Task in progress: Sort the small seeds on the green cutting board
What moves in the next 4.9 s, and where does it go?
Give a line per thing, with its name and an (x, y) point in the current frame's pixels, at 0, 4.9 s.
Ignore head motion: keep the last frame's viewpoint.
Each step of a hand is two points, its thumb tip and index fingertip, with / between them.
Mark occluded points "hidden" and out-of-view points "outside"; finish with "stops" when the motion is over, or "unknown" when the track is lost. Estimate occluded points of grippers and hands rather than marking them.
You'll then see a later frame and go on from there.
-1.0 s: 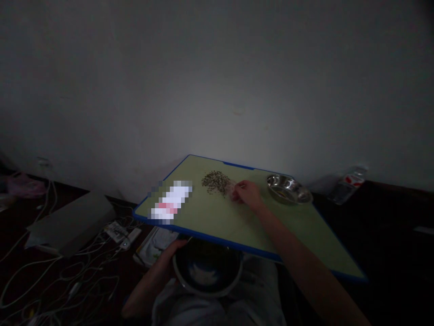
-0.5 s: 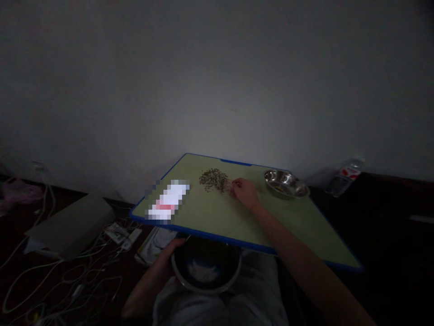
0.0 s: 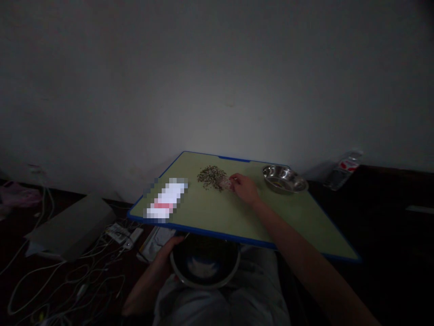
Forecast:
clear pink plastic protractor: (227, 184) (233, 197)
right hand: (231, 181)/(229, 181) (239, 192)/(237, 196)

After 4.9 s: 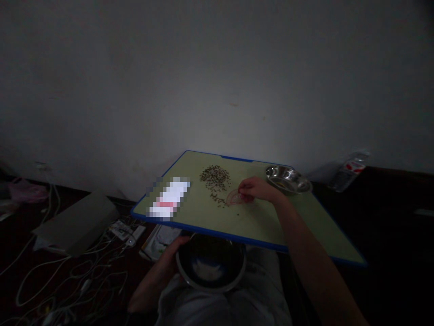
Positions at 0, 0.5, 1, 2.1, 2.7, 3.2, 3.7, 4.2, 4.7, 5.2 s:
clear pink plastic protractor: (235, 197) (235, 197) (235, 196) (232, 197) (229, 205) (248, 200) (245, 211) (221, 219) (220, 223) (228, 215)
right hand: (242, 192)/(240, 196) (240, 193)/(239, 196) (241, 192)/(239, 194) (237, 193)/(235, 195) (230, 199)/(229, 201) (251, 198)/(250, 201) (250, 208)/(248, 213) (227, 214)/(226, 220) (223, 217)/(222, 222) (232, 209)/(229, 211)

